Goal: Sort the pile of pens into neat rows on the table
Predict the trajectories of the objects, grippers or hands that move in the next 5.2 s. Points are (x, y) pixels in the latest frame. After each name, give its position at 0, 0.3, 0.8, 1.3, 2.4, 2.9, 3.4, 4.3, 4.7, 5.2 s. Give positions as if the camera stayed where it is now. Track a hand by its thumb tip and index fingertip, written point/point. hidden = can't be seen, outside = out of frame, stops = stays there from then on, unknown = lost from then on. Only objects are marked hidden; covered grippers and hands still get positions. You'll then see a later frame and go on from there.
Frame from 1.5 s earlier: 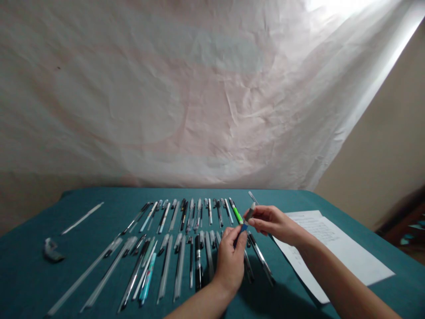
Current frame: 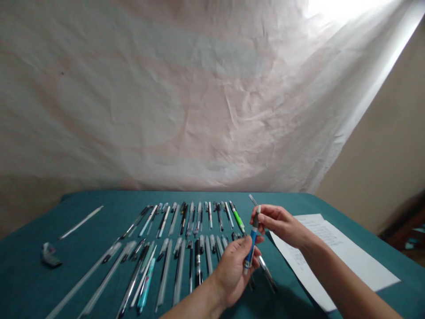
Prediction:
blue pen with grey grip: (253, 237) (253, 238) (255, 240) (254, 235) (252, 238) (253, 243) (251, 241) (250, 239) (239, 230) (242, 230)
left hand: (249, 236)/(261, 241) (250, 236)/(261, 240) (252, 238)/(264, 243) (255, 238)/(264, 236) (259, 243)/(257, 238) (261, 247)/(255, 244) (261, 246)/(253, 244) (261, 246)/(250, 243) (240, 224)/(243, 223) (241, 226)/(247, 225)
right hand: (259, 217)/(253, 219) (260, 215)/(252, 216) (261, 212)/(252, 217) (257, 212)/(253, 220) (257, 214)/(249, 217) (256, 215)/(251, 219) (253, 219)/(250, 222) (250, 219)/(241, 223) (258, 245)/(249, 221) (257, 264)/(243, 242)

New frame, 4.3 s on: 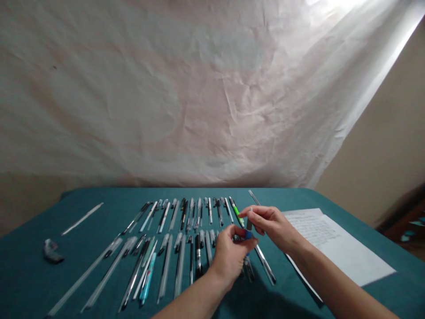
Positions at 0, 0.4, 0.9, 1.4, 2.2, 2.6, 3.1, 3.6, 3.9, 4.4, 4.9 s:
blue pen with grey grip: (249, 234) (239, 225) (242, 225) (244, 226) (318, 232) (337, 253) stops
left hand: (260, 240)/(249, 238) (239, 220)/(242, 218) (240, 221)/(247, 220) (243, 224)/(250, 222) (321, 313)/(319, 297) outside/(329, 287) unknown
right hand: (249, 215)/(241, 218) (257, 240)/(248, 216) (256, 258)/(242, 237) (259, 261)/(245, 244) (309, 242)/(302, 237) (316, 251)/(319, 256) stops

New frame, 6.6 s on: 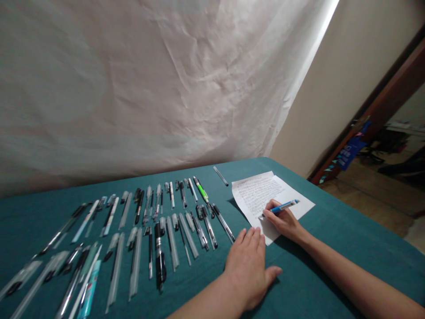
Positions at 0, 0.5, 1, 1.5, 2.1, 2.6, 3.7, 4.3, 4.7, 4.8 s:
blue pen with grey grip: (279, 208) (278, 221) (255, 241) (224, 226) (215, 175) stops
bright green pen: (202, 191) (202, 191) (202, 191) (202, 191) (202, 191) (202, 191) (201, 189) (184, 201) (186, 198) (187, 199)
left hand: (287, 272)/(268, 236) (283, 268)/(277, 235) (284, 273)/(277, 255) (263, 249)/(259, 229) (258, 245)/(251, 219) (252, 238)/(250, 222) (193, 203)/(192, 197) (177, 195)/(179, 195) (182, 197)/(181, 196) (183, 198)/(181, 197)
right hand: (265, 212)/(268, 215) (261, 215)/(258, 211) (252, 224)/(247, 219) (241, 205)/(238, 208) (220, 171)/(224, 174) (219, 169)/(222, 173) (198, 191)/(199, 189) (199, 187)/(203, 188) (205, 191)/(208, 193) (208, 191)/(210, 194)

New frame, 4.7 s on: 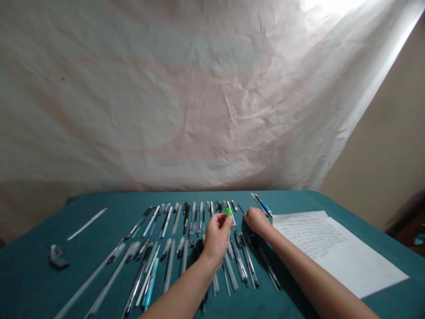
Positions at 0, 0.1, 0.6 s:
thin black pen refill: (244, 214) (246, 213) (248, 189)
left hand: (232, 217)/(229, 216) (234, 218)/(230, 216) (238, 225)/(234, 219)
right hand: (246, 215)/(248, 217) (249, 216)/(250, 219) (243, 200)/(239, 199)

